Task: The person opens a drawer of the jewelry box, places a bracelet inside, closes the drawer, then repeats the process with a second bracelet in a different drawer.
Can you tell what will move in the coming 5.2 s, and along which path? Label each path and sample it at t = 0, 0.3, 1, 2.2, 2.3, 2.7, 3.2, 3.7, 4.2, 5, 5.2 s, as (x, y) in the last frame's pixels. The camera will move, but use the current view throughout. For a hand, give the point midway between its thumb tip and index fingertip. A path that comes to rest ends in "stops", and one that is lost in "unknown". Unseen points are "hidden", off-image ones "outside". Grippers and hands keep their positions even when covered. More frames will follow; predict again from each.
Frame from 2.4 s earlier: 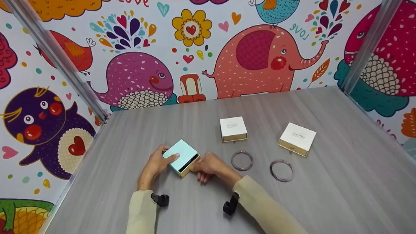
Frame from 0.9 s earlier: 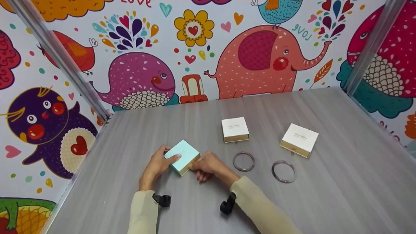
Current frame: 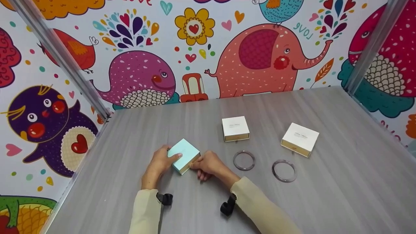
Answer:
left hand: (176, 154) (174, 154) (181, 152) (216, 133) (217, 131) (225, 127) stops
right hand: (191, 172) (191, 172) (203, 166) (237, 143) stops

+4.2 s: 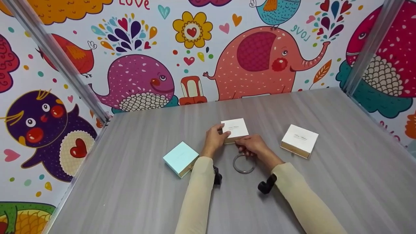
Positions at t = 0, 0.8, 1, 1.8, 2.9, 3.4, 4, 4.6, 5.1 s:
right hand: (236, 147) (237, 148) (237, 148) (239, 150) (240, 152) (240, 153) stops

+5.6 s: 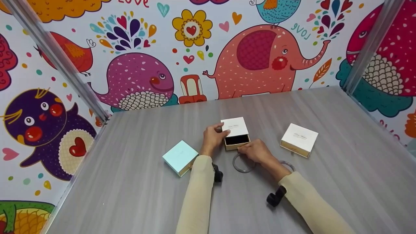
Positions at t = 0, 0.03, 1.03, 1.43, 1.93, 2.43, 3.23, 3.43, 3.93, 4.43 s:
right hand: (240, 156) (240, 156) (241, 158) (242, 159) (242, 161) (244, 162) (245, 165) (244, 165) (246, 165) (252, 165)

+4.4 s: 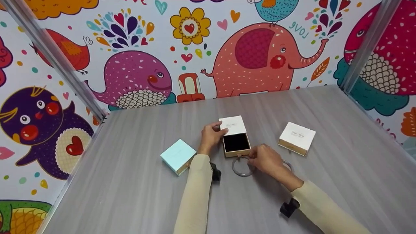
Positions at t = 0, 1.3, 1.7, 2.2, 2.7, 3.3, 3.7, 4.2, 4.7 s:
translucent purple bracelet: (243, 166) (244, 168) (244, 166) (243, 161) (241, 154) (240, 147) (238, 144) stops
right hand: (250, 163) (253, 164) (253, 163) (252, 160) (250, 153) (249, 147) (247, 144) (245, 143) (244, 142)

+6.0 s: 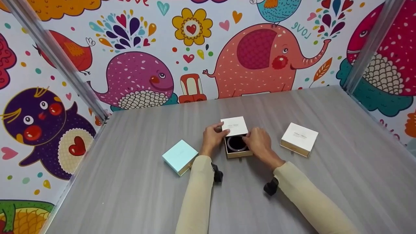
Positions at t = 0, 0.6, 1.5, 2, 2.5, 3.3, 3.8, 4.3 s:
right hand: (246, 143) (243, 145) (242, 160) (240, 160) (239, 162) stops

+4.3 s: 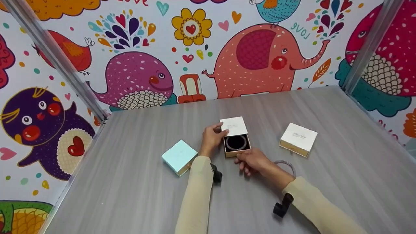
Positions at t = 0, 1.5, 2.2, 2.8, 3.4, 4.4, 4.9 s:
right hand: (236, 163) (235, 158) (234, 156) (234, 154) (234, 152) (233, 150) (233, 149)

